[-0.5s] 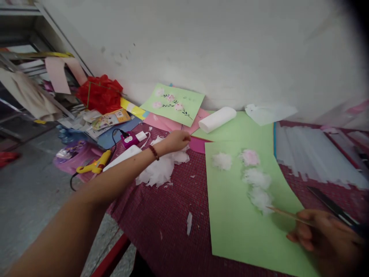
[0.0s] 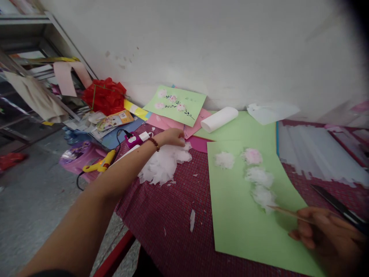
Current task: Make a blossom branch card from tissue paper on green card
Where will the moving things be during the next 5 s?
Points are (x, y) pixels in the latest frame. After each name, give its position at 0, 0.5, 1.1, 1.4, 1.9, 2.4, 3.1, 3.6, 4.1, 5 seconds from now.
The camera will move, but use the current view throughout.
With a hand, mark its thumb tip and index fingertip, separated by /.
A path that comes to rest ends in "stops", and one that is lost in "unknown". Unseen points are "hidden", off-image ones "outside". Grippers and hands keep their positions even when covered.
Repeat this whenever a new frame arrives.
thin wooden stick tool: hidden (344, 233) (354, 236) (353, 236) (349, 234) (337, 233) (338, 230) (336, 248) (303, 248) (358, 244)
white tissue petal: hidden (192, 154) (215, 216) (217, 210) (235, 205) (247, 193) (263, 201) (262, 200) hidden hidden
left hand: (182, 142)/(181, 139) (193, 149)/(188, 156) (206, 196)/(205, 198) (213, 213)/(224, 203) (229, 208)/(230, 206) (251, 203)/(248, 198) (248, 197)/(258, 198) (251, 199)/(261, 199) (259, 187)/(252, 189) (202, 202)/(199, 202)

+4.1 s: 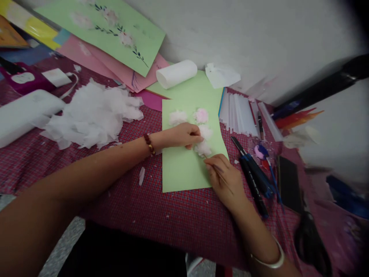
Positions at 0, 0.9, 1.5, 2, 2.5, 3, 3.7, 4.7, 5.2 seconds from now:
thin wooden stick tool: (219, 174) (244, 164) (248, 158) (239, 157) (242, 155) (235, 164) (214, 175) (241, 157) (240, 157)
white tissue petal: hidden (157, 150) (214, 156) (205, 146) (207, 154) (205, 151) hidden hidden hidden
left hand: (201, 141)/(197, 143) (153, 159)/(150, 160) (203, 154)/(202, 152) (198, 141)/(198, 143) (197, 153)/(200, 154) (197, 152)/(200, 153) (192, 139)/(194, 141) (172, 151)/(175, 153) (129, 104)/(132, 107)
right hand: (209, 167)/(202, 166) (230, 155)/(221, 160) (239, 150)/(228, 155) (229, 150)/(221, 154) (235, 149)/(226, 152) (223, 158)/(215, 161) (210, 171)/(201, 168) (230, 152)/(222, 156) (228, 152)/(220, 155)

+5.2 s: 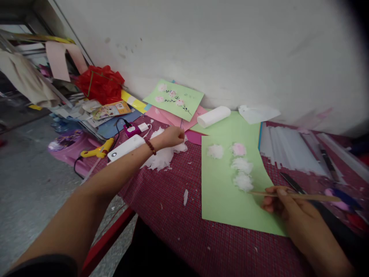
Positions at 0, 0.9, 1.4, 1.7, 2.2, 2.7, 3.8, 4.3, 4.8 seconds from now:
thin wooden stick tool: (295, 197) (294, 194) (288, 212) (277, 209) (284, 208) (305, 215) (289, 195) (290, 195) (286, 195)
white tissue petal: hidden (208, 161) (242, 187) (254, 195) (255, 195) (257, 187) (237, 186) stops
left hand: (180, 140)/(181, 142) (210, 158)/(207, 158) (245, 184)/(241, 186) (258, 202)/(255, 195) (249, 203)/(248, 197) (257, 185)/(247, 184) (234, 186)/(234, 184) stops
right hand: (276, 189)/(267, 192) (279, 187)/(268, 191) (262, 199)/(260, 196) (251, 200)/(255, 194) (262, 195)/(266, 195) (272, 195)/(272, 193) (274, 188)/(271, 190) stops

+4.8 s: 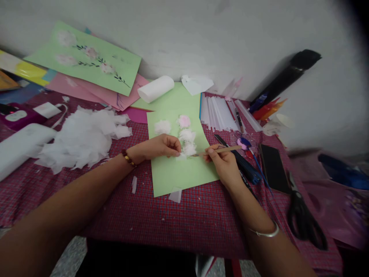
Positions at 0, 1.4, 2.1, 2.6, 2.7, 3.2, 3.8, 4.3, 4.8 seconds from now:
thin wooden stick tool: (216, 152) (216, 154) (220, 152) (224, 153) (221, 155) (220, 173) (219, 176) (218, 175) (222, 174)
white tissue petal: (181, 156) (191, 150) hidden hidden hidden hidden hidden hidden hidden
white tissue petal: (175, 195) (175, 195) (175, 195) (175, 195) (176, 197) (192, 162) (193, 165) (192, 169) (196, 166)
left hand: (178, 156)/(178, 155) (186, 148)/(188, 149) (173, 204)/(171, 205) (178, 184)/(185, 189) (180, 194)/(183, 200) (191, 167)/(187, 166) (187, 172)/(199, 163) (189, 171)/(196, 158) (197, 170)/(191, 167)
right hand: (209, 149)/(208, 153) (206, 153)/(202, 157) (209, 150)/(206, 157) (214, 151)/(205, 158) (213, 151)/(204, 159) (201, 164)/(199, 168) (194, 169)/(199, 177) (194, 168)/(196, 170) (197, 164)/(200, 172)

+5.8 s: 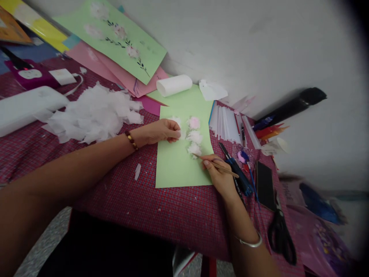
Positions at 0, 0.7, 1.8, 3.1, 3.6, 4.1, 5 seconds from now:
thin wooden stick tool: (217, 165) (227, 164) (205, 174) hidden hidden (226, 163) (223, 170)
white tissue petal: (182, 134) (194, 151) hidden hidden hidden hidden hidden
white tissue petal: hidden hidden hidden hidden hidden (124, 138) (176, 155)
left hand: (181, 138)/(178, 138) (187, 154)/(185, 157) (183, 145)/(187, 145) (114, 100)/(119, 102) (84, 142)/(82, 142) (119, 143)/(115, 145) (162, 144)/(163, 140)
right hand: (204, 161)/(200, 162) (215, 158)/(210, 160) (200, 167)/(195, 167) unknown

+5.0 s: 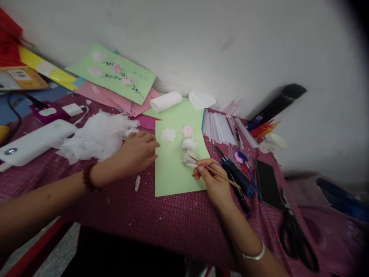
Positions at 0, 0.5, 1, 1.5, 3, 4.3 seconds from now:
thin wooden stick tool: (214, 172) (214, 175) (211, 177) (210, 178) (211, 181) (204, 181)
white tissue petal: (169, 163) (193, 168) (192, 170) (190, 169) (184, 172) (189, 166)
left hand: (157, 154)/(158, 151) (189, 163)/(187, 168) (190, 167)/(187, 172) (186, 165)/(189, 168) (182, 173)/(187, 170) (188, 171)/(191, 161)
right hand: (200, 166)/(198, 166) (196, 168)/(197, 168) (191, 169)/(194, 172) (192, 170)/(194, 173) (195, 172)/(197, 178) (187, 177)/(190, 174)

